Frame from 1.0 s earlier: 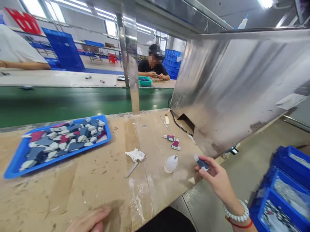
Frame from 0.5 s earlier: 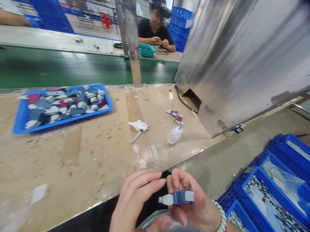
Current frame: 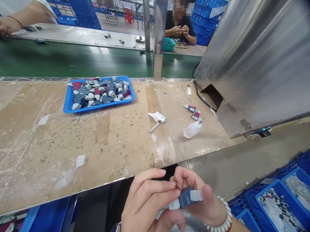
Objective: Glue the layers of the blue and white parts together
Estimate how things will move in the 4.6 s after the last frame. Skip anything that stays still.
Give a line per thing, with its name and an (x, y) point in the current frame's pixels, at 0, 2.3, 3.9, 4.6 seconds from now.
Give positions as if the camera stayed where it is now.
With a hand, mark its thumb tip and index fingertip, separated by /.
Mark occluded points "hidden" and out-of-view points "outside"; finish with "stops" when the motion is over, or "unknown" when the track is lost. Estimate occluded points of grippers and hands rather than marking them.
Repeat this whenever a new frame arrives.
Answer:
blue, white and maroon plastic part: (185, 198) (170, 195) (170, 192) (162, 193)
left hand: (181, 216)/(178, 196) (176, 201)/(176, 186) (169, 201)/(165, 178) (156, 196)/(151, 188)
right hand: (212, 192)/(180, 192) (182, 188)/(172, 217) (174, 175)/(165, 207) (166, 206)/(161, 184)

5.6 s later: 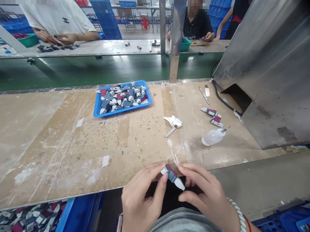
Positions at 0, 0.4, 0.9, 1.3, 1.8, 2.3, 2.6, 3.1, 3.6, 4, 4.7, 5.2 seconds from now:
blue, white and maroon plastic part: (172, 176) (161, 166) (159, 160) (163, 162) (164, 164) (164, 163) (164, 163) (165, 162) (163, 161) (167, 160) (164, 157) (163, 157)
translucent needle-tip glue bottle: (213, 137) (213, 137) (214, 139) (208, 147) (208, 151) (196, 158) (195, 158) (196, 159) (211, 151) (202, 150) (198, 151) (196, 152)
left hand: (164, 174)/(167, 168) (164, 167)/(165, 161) (160, 164)/(157, 158) (156, 171)/(165, 166) (154, 174)/(166, 170) (160, 172)/(168, 169) (160, 172)/(168, 170) (158, 171)/(167, 169) (160, 172)/(168, 174) (165, 165)/(168, 159) (160, 162)/(162, 163) (158, 161)/(161, 163)
right hand: (182, 194)/(180, 175) (223, 148)/(241, 137) (207, 145)/(210, 137) (208, 156)/(209, 142) (208, 150)/(203, 150) (192, 168)/(191, 159) (193, 166)/(190, 159) (195, 161)/(190, 160) (213, 146)/(206, 147) (194, 147)/(194, 144) (183, 153)/(188, 150) (187, 157)/(183, 151)

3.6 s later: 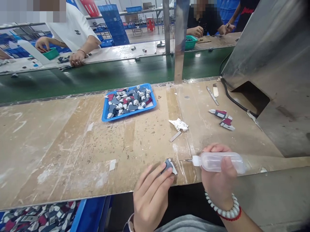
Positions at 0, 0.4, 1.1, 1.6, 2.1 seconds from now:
translucent needle-tip glue bottle: (220, 162) (209, 161) (204, 161) (201, 163) (201, 165)
left hand: (166, 179)/(174, 181) (170, 172)/(173, 166) (165, 168)/(167, 169) (163, 166)/(166, 169) (162, 165)/(166, 168)
right hand: (223, 155)/(215, 155) (201, 154)/(201, 151) (189, 161)/(194, 157) (192, 167)/(189, 159) (189, 167)/(190, 156)

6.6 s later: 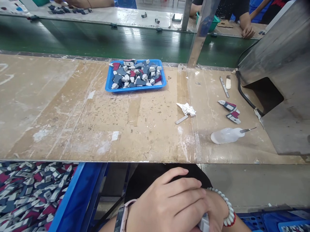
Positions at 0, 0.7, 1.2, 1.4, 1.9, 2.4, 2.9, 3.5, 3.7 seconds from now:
blue, white and maroon plastic part: (204, 223) (208, 230) (206, 231) (205, 231) (204, 231) (202, 231) (200, 231) (198, 228) (198, 227)
left hand: outside/(210, 209) (206, 226)/(215, 217) (206, 225)/(215, 214) (206, 226)/(216, 214) (205, 226)/(215, 215) outside/(213, 215) outside/(213, 218) outside/(212, 214) outside/(212, 213)
right hand: (180, 218)/(171, 206) (172, 210)/(169, 204) outside/(167, 227) outside/(167, 231) outside outside outside/(167, 225) outside/(174, 219) (185, 228)/(174, 213)

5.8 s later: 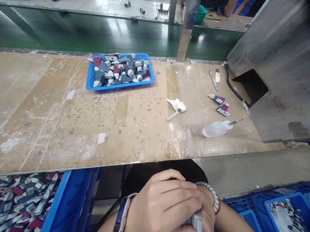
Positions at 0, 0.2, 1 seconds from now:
blue, white and maroon plastic part: (195, 221) (193, 219) (191, 215)
right hand: outside/(172, 220) outside/(186, 211) outside/(178, 207)

